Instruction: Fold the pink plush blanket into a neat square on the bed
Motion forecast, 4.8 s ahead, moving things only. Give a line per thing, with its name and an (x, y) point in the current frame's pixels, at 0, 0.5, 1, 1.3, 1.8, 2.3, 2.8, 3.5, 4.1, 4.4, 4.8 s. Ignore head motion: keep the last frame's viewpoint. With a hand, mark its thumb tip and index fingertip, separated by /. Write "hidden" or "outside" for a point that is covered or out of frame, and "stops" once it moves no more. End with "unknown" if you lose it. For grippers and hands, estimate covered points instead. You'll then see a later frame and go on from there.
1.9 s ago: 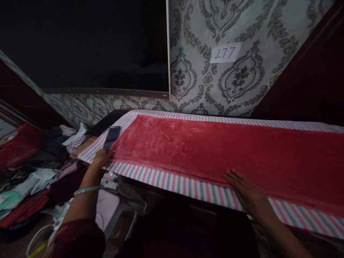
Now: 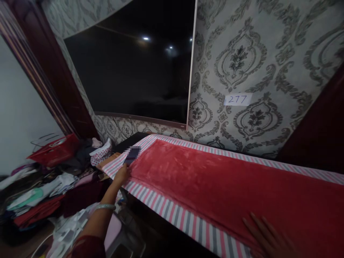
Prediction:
pink plush blanket: (236, 190) (230, 191) (223, 190) (241, 183) (241, 183) (241, 183) (241, 183) (241, 183) (241, 183) (245, 184) (245, 186)
left hand: (129, 170)/(130, 168) (129, 169)/(128, 167) (129, 171)/(130, 167) (143, 153)/(143, 147) (163, 145)/(160, 141) (171, 143)/(168, 138) (187, 152)/(185, 145) (209, 159)/(207, 149) (259, 237)/(272, 229) (270, 240)/(273, 231) (274, 233)/(271, 235)
right hand: (251, 246)/(245, 222) (260, 249)/(247, 226) (264, 251)/(250, 221) (221, 228)/(211, 206) (217, 236)/(208, 207) (222, 214)/(214, 192) (244, 174)/(244, 166) (290, 180)/(289, 170) outside outside outside

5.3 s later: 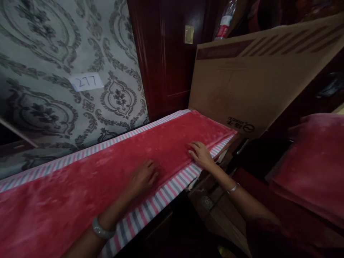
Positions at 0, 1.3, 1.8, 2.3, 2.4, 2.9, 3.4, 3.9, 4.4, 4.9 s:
pink plush blanket: (132, 166) (168, 142) stops
left hand: (157, 172)/(160, 169) (170, 150)/(170, 140) (169, 151)/(170, 140) (169, 152)/(169, 142) (168, 153)/(169, 142) (167, 155)/(169, 144) (168, 156)/(169, 144) (169, 152)/(170, 141) (171, 151)/(169, 139) (141, 146)/(137, 139)
right hand: (189, 150)/(188, 145) (194, 127)/(196, 123) (197, 124)/(199, 120) (192, 115)/(192, 111) (189, 115)/(190, 112) (188, 115)/(189, 113) (182, 117)/(183, 114) (175, 122)/(176, 118) (166, 125)/(167, 120) (167, 128)/(167, 124)

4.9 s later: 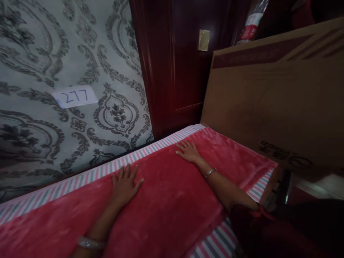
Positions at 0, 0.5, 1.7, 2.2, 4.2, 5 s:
left hand: (140, 178)/(135, 166) (142, 179)/(136, 166) (106, 196)/(97, 186) (106, 196)/(96, 186) outside (123, 189)/(118, 176)
right hand: (174, 151)/(175, 144) (168, 153)/(170, 144) (159, 169)/(160, 158) (142, 175)/(144, 162) (151, 180)/(151, 168) (143, 179)/(145, 167)

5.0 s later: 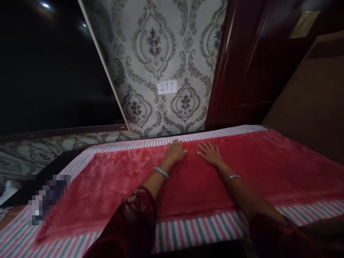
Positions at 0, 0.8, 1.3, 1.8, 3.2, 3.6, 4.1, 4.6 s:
pink plush blanket: (185, 179) (185, 179) (185, 179) (185, 179) (213, 158) (208, 158) (179, 175) (172, 179)
left hand: (186, 151)/(181, 143) (183, 151)/(180, 143) (181, 151)/(180, 144) (181, 149)/(180, 143) (181, 149)/(180, 144) (186, 140)/(188, 141) (185, 144)/(188, 144) (197, 128)/(197, 129)
right hand: (197, 152)/(198, 144) (190, 149)/(187, 142) (209, 141)/(208, 135) unknown

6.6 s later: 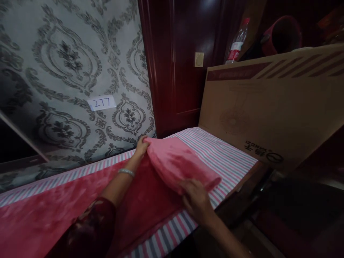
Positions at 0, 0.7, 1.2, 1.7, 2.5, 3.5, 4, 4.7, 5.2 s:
pink plush blanket: (134, 195) (122, 205) (126, 201) (120, 202) (120, 202) (120, 202) (97, 239) (124, 223) (135, 204)
right hand: (187, 191)/(178, 183) (171, 212)/(160, 208) (169, 216)/(163, 210) (182, 169)/(179, 158) (159, 210)/(153, 189) unknown

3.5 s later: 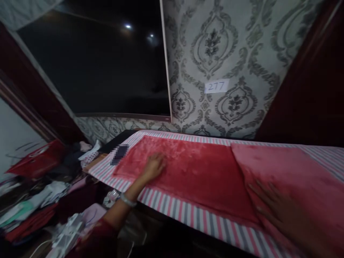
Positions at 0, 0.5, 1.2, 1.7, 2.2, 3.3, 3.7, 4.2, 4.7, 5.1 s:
pink plush blanket: (226, 176) (213, 178) (241, 184) (233, 178) (224, 173) (237, 178) (234, 176) (236, 178) (235, 178) (232, 176)
left hand: (163, 164)/(164, 155) (120, 167)/(118, 173) (172, 146)/(170, 145) (195, 186)/(199, 181) (190, 182)/(199, 178) (200, 149)/(203, 148) (215, 140)/(212, 137) (217, 141)/(215, 143) stops

